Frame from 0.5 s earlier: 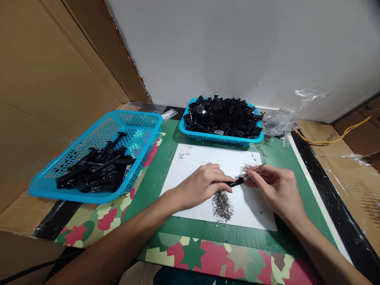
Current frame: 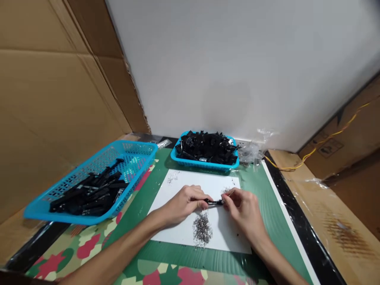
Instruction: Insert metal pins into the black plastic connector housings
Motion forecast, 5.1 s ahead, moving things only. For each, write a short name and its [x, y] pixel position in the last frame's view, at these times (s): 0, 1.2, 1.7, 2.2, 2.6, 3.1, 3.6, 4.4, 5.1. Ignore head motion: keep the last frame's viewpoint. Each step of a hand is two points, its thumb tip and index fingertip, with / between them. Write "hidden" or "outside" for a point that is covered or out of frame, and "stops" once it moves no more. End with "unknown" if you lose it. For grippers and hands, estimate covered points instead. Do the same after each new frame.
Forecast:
black plastic connector housing: [214, 203] [211, 129] hidden hidden hidden hidden hidden hidden hidden
black plastic connector housing: hidden hidden hidden hidden hidden hidden [132, 149] [137, 149] [136, 162]
thin metal rod tool: hidden hidden hidden hidden hidden [238, 189] [211, 205] [208, 201] [220, 189]
left hand: [210, 204]/[213, 208] [214, 129]/[211, 131] [212, 128]/[211, 128] [211, 123]/[204, 130] [151, 137]/[144, 142] [121, 166]/[119, 163] [124, 144]/[129, 143] [142, 152]/[140, 151] [140, 165]/[139, 163]

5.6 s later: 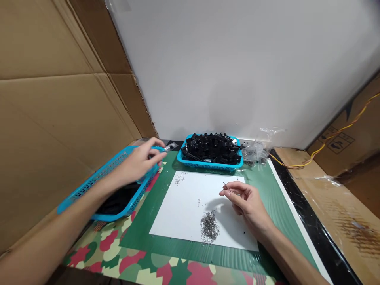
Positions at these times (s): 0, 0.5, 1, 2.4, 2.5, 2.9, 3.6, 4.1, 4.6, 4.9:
black plastic connector housing: [159, 151] [215, 185] [209, 188] [211, 193] [211, 194] [211, 193] [215, 198] [223, 198] [223, 200] [224, 201]
thin metal rod tool: [226, 186] [233, 184] [235, 186] hidden hidden [226, 198] [237, 189] [238, 193] [240, 195] [237, 197]
left hand: [167, 154]/[166, 152] [215, 183]/[215, 183] [207, 181]/[209, 176] [221, 198]/[217, 203] [221, 200]/[218, 204] [221, 201]/[218, 203] [220, 204]/[223, 205] [221, 203]/[221, 202] [222, 209]/[220, 207] [222, 211]/[221, 208]
right hand: [225, 190]/[224, 188] [230, 187]/[230, 189] [227, 190]/[230, 194] [221, 201]/[216, 198] [221, 201]/[216, 200] [224, 198]/[220, 199] [231, 187]/[233, 192] [227, 191]/[231, 196] [233, 195]/[234, 200] [232, 198]/[231, 201]

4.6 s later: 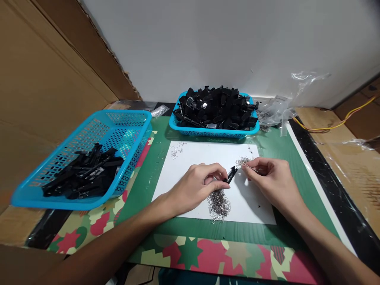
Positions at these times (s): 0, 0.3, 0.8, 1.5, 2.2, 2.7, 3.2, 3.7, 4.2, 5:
black plastic connector housing: [231, 175] [231, 176] [231, 175] [234, 196] [240, 204] [246, 207] [245, 212] [246, 209] [249, 215] [236, 177]
thin metal rod tool: [251, 167] [247, 170] [246, 173] [243, 180] [253, 190] [262, 201] [262, 208] [258, 209] [258, 205] [262, 177]
left hand: [230, 186]/[227, 183] [230, 187]/[228, 184] [223, 170]/[228, 169] [231, 174]/[229, 175] [234, 182]/[231, 179] [235, 190]/[232, 184] [236, 192]/[233, 186] [238, 193]/[236, 187] [239, 201]/[235, 191] [230, 183]/[233, 174]
right hand: [243, 168]/[242, 172] [241, 171]/[238, 174] [243, 172]/[238, 172] [240, 181]/[233, 177] [237, 184]/[235, 184] [236, 189]/[239, 189] [238, 192]/[238, 194] [242, 191]/[236, 194] [242, 196]/[238, 197] [249, 178]/[238, 169]

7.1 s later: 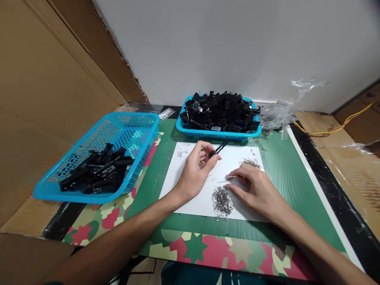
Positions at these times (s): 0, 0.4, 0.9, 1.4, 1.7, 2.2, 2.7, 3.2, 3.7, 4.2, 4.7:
black plastic connector housing: [217, 150] [217, 151] [219, 153] [221, 153] [222, 154] [228, 157] [236, 168] [231, 169] [230, 173] [230, 174] [227, 166]
thin metal rod tool: [230, 177] [233, 181] [235, 181] [236, 181] [234, 182] [242, 176] [239, 182] [252, 172] [251, 159] [247, 151] [248, 150]
left hand: [220, 156]/[213, 154] [220, 157]/[216, 154] [222, 159]/[219, 156] [223, 161]/[221, 158] [223, 163]/[224, 159] [227, 170]/[233, 172] [239, 186]/[230, 183] [233, 183]/[231, 186] [225, 183]/[226, 185] [225, 186]/[227, 187] [225, 179]/[229, 181]
right hand: [229, 182]/[228, 180] [235, 180]/[228, 182] [235, 181]/[229, 182] [236, 181]/[232, 184] [233, 183]/[230, 184] [237, 179]/[238, 180] [234, 184]/[229, 181] [246, 171]/[243, 174] [248, 161]/[245, 162] [243, 155]/[242, 158] [242, 150]/[247, 158]

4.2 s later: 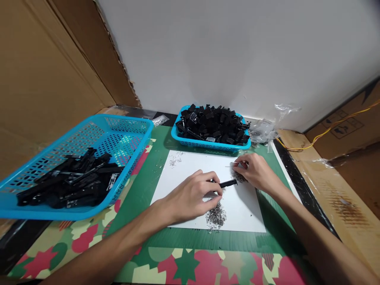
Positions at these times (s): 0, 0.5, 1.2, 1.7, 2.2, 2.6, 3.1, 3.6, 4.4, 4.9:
black plastic connector housing: [225, 184] [223, 177] [218, 164] [221, 166] [221, 166] [224, 167] [223, 167] [225, 172] [225, 187] [224, 187]
thin metal rod tool: [239, 162] [242, 161] [259, 166] [255, 166] [254, 169] [239, 180] hidden hidden [239, 182] [237, 183]
left hand: [220, 196]/[222, 198] [221, 189]/[224, 191] [218, 176]/[223, 178] [220, 178]/[224, 181] [220, 178]/[224, 181] [228, 182]/[229, 183] [225, 181]/[226, 185] [225, 186]/[226, 188] [230, 196]/[230, 190] [227, 195]/[231, 189]
right hand: [236, 166]/[235, 169] [236, 162]/[240, 169] [253, 167]/[254, 172] [248, 167]/[250, 172] [255, 171]/[251, 171] [230, 180]/[229, 184] [232, 183]/[227, 183] [231, 188]/[227, 190] [236, 184]/[236, 190] [235, 185]/[234, 190]

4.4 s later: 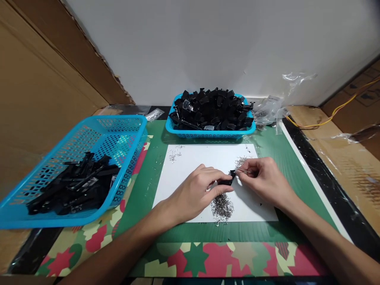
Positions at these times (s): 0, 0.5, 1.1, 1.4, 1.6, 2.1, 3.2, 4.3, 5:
black plastic connector housing: [227, 179] [227, 179] [227, 178] [228, 178] [229, 177] [230, 177] [228, 78] hidden hidden
thin metal rod tool: [243, 171] [241, 172] [248, 157] [249, 161] [248, 162] hidden hidden hidden hidden
left hand: [233, 189]/[234, 181] [230, 187]/[234, 180] [226, 186]/[232, 179] [223, 184]/[230, 177] [222, 184]/[230, 178] [222, 183]/[230, 178] [235, 76]/[232, 80] [155, 117]/[157, 122] [106, 166]/[107, 164]
right hand: [240, 174]/[240, 180] [239, 175]/[238, 180] [248, 158]/[243, 159] [239, 162]/[242, 164] [238, 163]/[241, 166] [237, 164]/[241, 170] [237, 163]/[237, 171] [261, 155]/[251, 156] [232, 190]/[231, 194]

